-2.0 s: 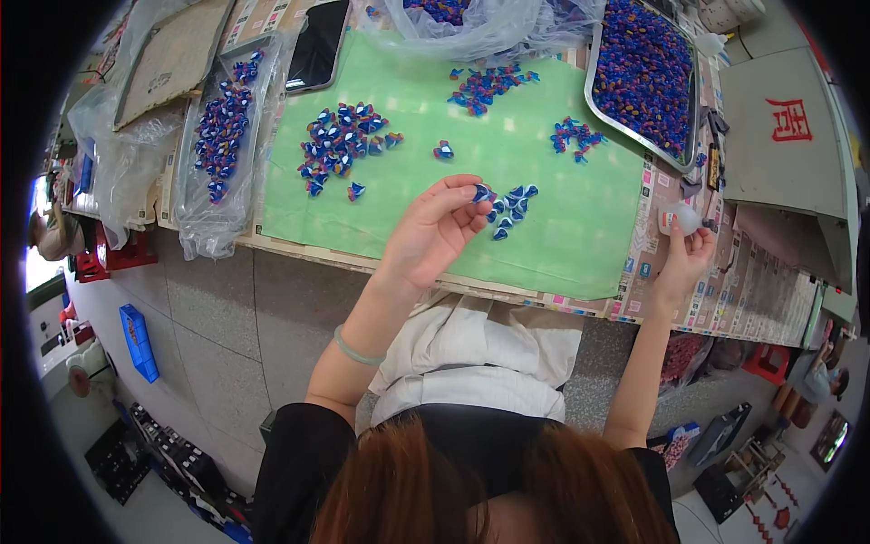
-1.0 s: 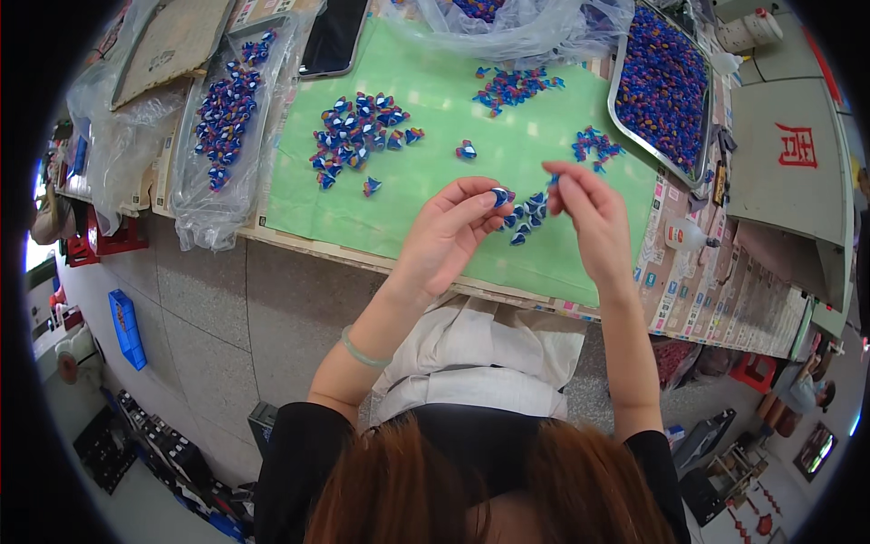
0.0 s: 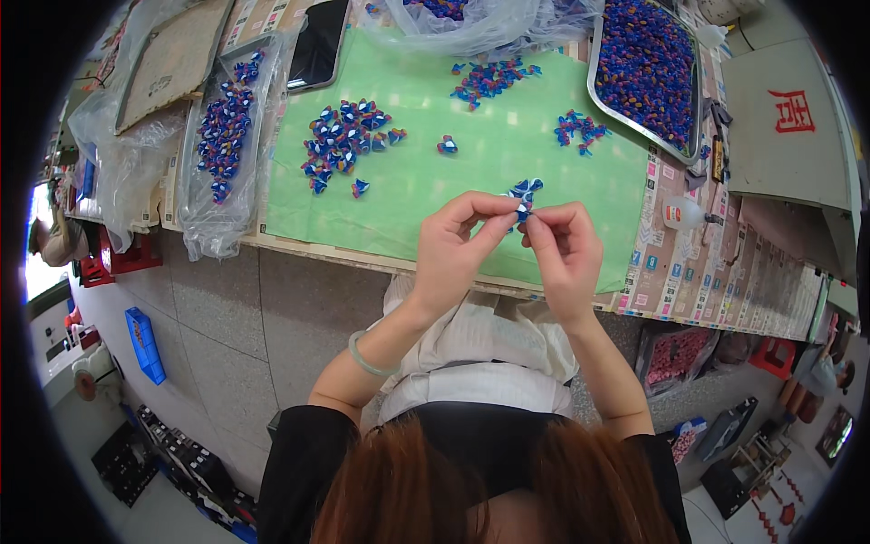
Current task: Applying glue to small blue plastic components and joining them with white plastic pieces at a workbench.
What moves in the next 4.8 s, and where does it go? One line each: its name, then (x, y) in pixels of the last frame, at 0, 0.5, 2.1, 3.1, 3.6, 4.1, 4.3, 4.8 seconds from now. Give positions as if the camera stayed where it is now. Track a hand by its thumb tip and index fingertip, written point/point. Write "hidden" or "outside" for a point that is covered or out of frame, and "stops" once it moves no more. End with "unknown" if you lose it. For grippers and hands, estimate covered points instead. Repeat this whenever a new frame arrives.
white glue bottle: (685, 214) (685, 214) (685, 214) (663, 224) (619, 251) (611, 250) (614, 248) (686, 218)
blue and white plastic ornament: (523, 214) (529, 218) (475, 141) (398, 138) stops
blue and white plastic ornament: (536, 184) (536, 184) (536, 184) (508, 193) (512, 202) (519, 205) (519, 208) (513, 201)
left hand: (507, 218)/(513, 206) (512, 230)/(520, 218) (483, 156)/(480, 142) (505, 186)/(518, 171) (500, 199)/(513, 185) (507, 200)/(521, 189) (509, 202)/(523, 191) (502, 200)/(516, 184)
right hand: (532, 220)/(536, 220) (537, 232)/(543, 230) (597, 215)/(593, 195) (658, 232)/(661, 210) (603, 268)/(634, 240) (590, 262)/(622, 241) (593, 260)/(624, 240) (685, 224)/(698, 217)

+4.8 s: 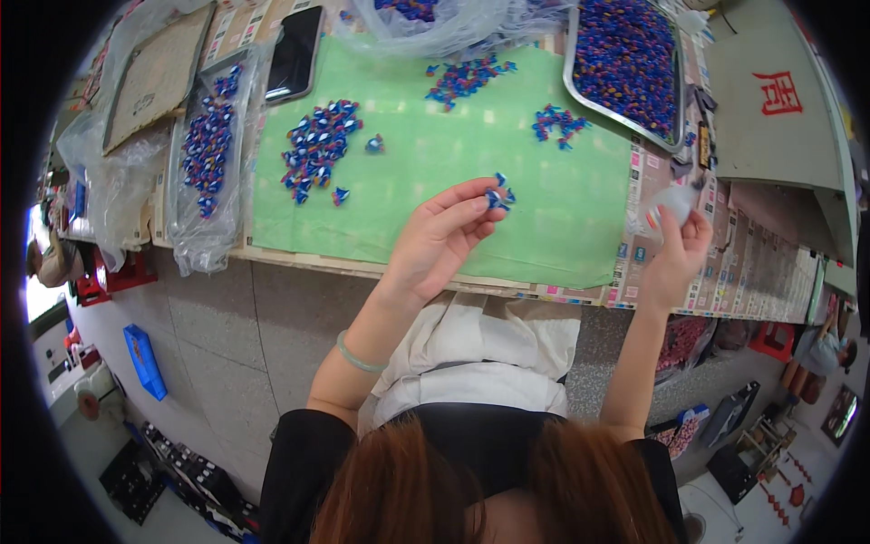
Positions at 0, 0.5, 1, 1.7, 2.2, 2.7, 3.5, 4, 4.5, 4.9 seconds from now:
white glue bottle: (672, 207) (669, 203) (669, 203) (669, 203) (669, 203) (669, 203) (669, 203) (669, 203) (673, 202) (608, 225)
blue and white plastic ornament: (493, 200) (490, 194) (495, 200) (509, 206) (511, 212) (517, 207) (522, 212) (511, 216) (487, 200) (489, 202)
small blue plastic fin: hidden hidden (542, 196) (515, 208) hidden hidden (532, 218) (521, 218) hidden hidden
left hand: (480, 199)/(493, 182) (476, 197)/(486, 182) (480, 201)/(492, 185) (503, 218)/(506, 200) (505, 221)/(510, 199) (514, 220)/(517, 198) (510, 216)/(519, 202) (499, 212)/(504, 198) (472, 195)/(486, 183) (474, 198)/(487, 188)
right hand: (671, 214)/(685, 205) (591, 158)/(595, 153) (553, 193)/(548, 187) (527, 212)/(523, 209) (529, 211)/(522, 212) (540, 213)/(534, 204) (543, 228)/(537, 212) (572, 225)/(577, 210) (666, 208)/(673, 196) (604, 242)/(628, 209)

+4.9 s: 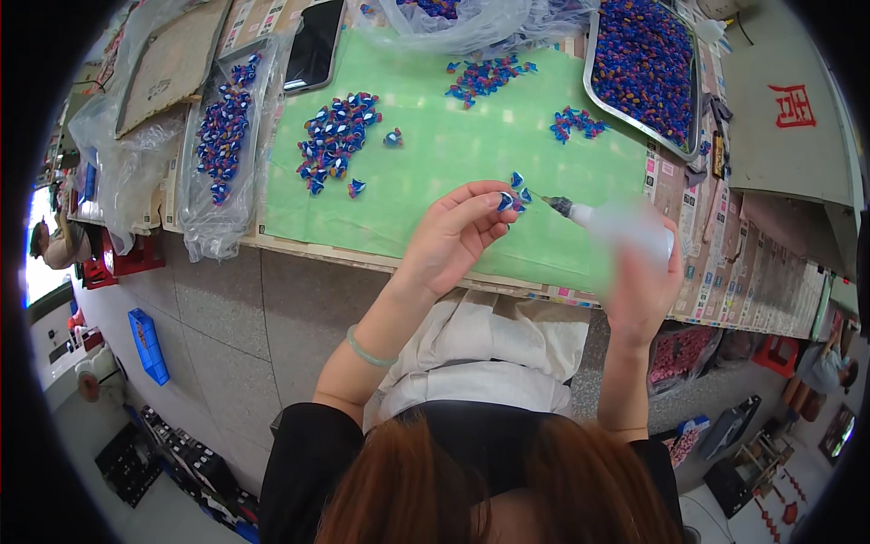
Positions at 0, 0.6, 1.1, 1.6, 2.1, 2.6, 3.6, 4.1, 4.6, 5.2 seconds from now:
white glue bottle: (624, 230) (595, 234) (608, 234) (678, 207) stops
blue and white plastic ornament: (506, 201) (504, 208) (504, 204) (458, 180) (430, 182) (465, 175) (517, 205) (517, 201) (522, 208) (521, 214)
small blue plastic fin: hidden hidden hidden hidden (461, 92) (517, 171) (524, 208) (524, 214) (524, 220) (520, 232)
left hand: (491, 196)/(505, 187) (493, 199)/(508, 192) (491, 197)/(507, 191) (445, 178)/(458, 167) (421, 182)/(432, 170) (459, 179)/(472, 163) (501, 211)/(513, 201) (512, 212)/(521, 189) (502, 201)/(517, 193) (503, 205)/(520, 201)
right hand: (620, 247)/(644, 215) (591, 242)/(616, 225) (616, 236)/(633, 222) (683, 215)/(705, 216) (483, 106)/(473, 98) (530, 165)/(527, 162) (531, 217)/(534, 215) (541, 210)/(534, 212) (536, 224)/(537, 210) (533, 228)/(537, 213)

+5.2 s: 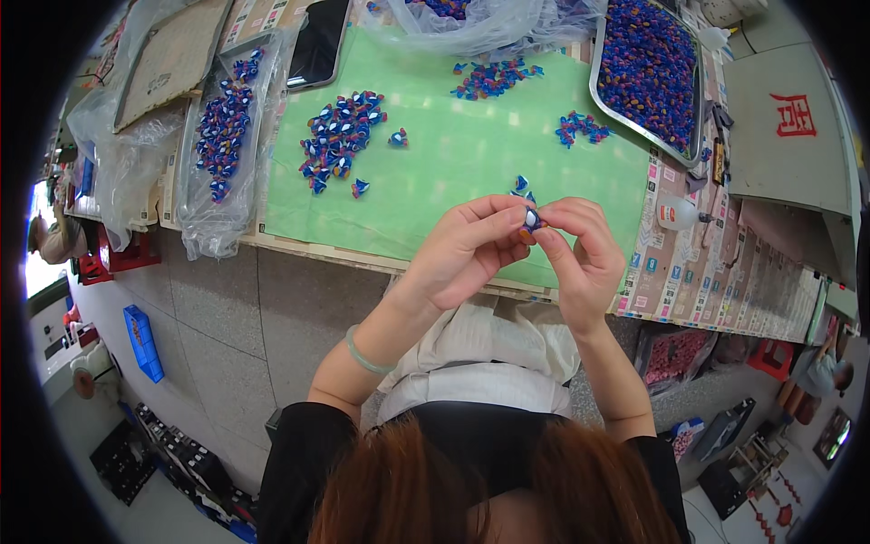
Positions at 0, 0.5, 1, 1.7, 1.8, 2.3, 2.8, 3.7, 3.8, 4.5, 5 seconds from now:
white glue bottle: (678, 214) (678, 214) (678, 214) (678, 214) (678, 214) (687, 227) (633, 251) (617, 251) (626, 250) (687, 218) (687, 218)
blue and white plastic ornament: (530, 219) (528, 222) (531, 214) (413, 160) (412, 158) (404, 151) stops
blue and white plastic ornament: (521, 182) (521, 182) (521, 182) (521, 182) (521, 182) (523, 173) (523, 205) (529, 212) (530, 212) (504, 190) (508, 193)
left hand: (510, 208)/(527, 205) (511, 211)/(527, 211) (514, 205)/(530, 198) (435, 169)/(428, 147) (454, 164)/(449, 145) (529, 182)/(533, 166) (509, 204)/(522, 187) (514, 209)/(527, 197) (513, 208)/(527, 196) (484, 189)/(495, 176) (494, 192)/(505, 179)

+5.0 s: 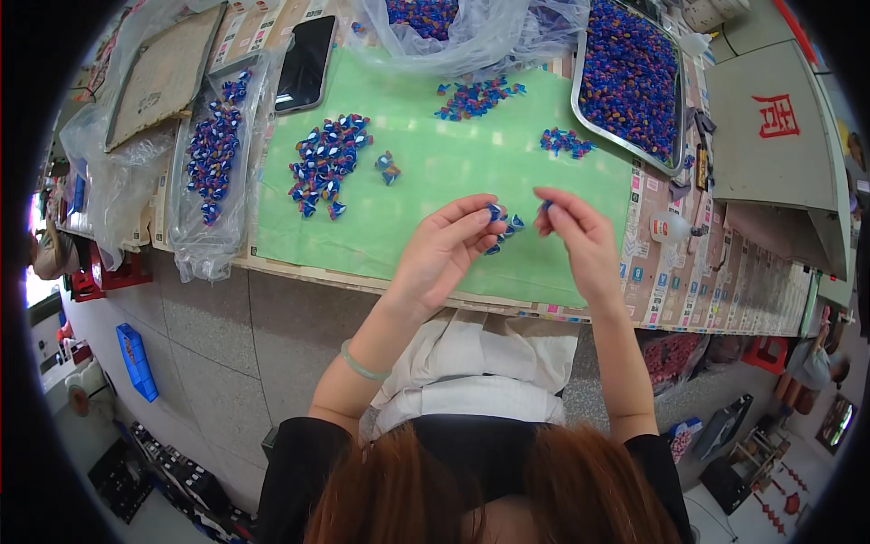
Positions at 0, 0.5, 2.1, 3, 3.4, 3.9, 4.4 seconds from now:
white glue bottle: (670, 228) (670, 228) (670, 228) (615, 254) (593, 255) (590, 254) (670, 219)
blue and white plastic ornament: (493, 214) (515, 228) (525, 235) (504, 220) (506, 226) (505, 226) (464, 200)
small blue plastic fin: (546, 207) (520, 233) (536, 235) (517, 224) (518, 224) (517, 224) (474, 202)
left hand: (480, 213)/(491, 199) (505, 229)/(514, 216) (514, 233)/(525, 222) (489, 217)/(501, 205) (492, 221)/(506, 211) (493, 221)/(508, 211) (448, 200)/(462, 187)
right hand: (554, 208)/(543, 200) (529, 236)/(528, 231) (603, 240)/(606, 225) (608, 269)/(630, 238) (584, 265)/(610, 243) (581, 263)/(611, 246) (667, 223)/(685, 222)

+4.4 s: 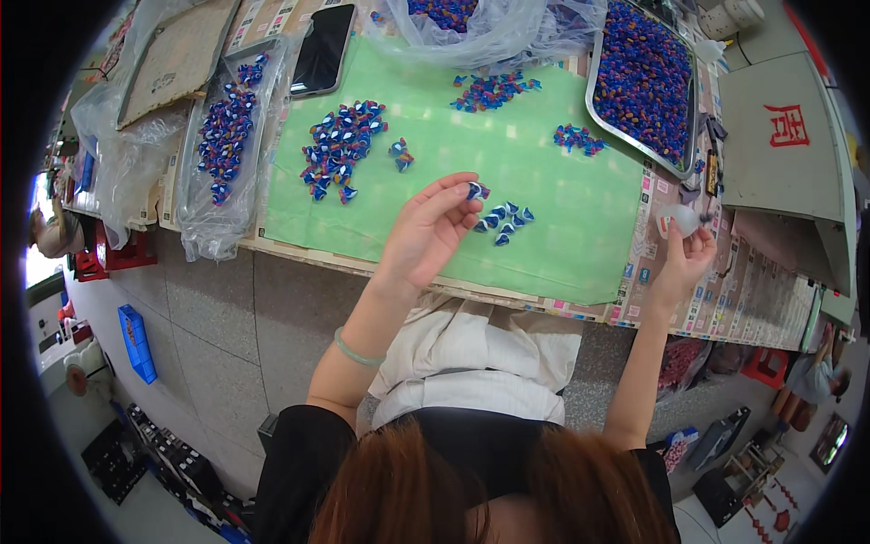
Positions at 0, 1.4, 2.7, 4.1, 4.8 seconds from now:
blue and white plastic ornament: (474, 190) (457, 188) (528, 229) (518, 228) (425, 165)
small blue plastic fin: (484, 193) (465, 187) hidden hidden hidden
small blue plastic fin: hidden (512, 151) (530, 237) (513, 240) hidden
left hand: (459, 189)/(473, 178) (439, 193)/(450, 178) (507, 237)/(518, 229) (498, 216)/(505, 221) (511, 209)/(520, 195)
right hand: (675, 225)/(693, 225) (518, 151)/(509, 145) (539, 242)/(541, 237) (534, 239)/(532, 219) (664, 223)/(676, 215)

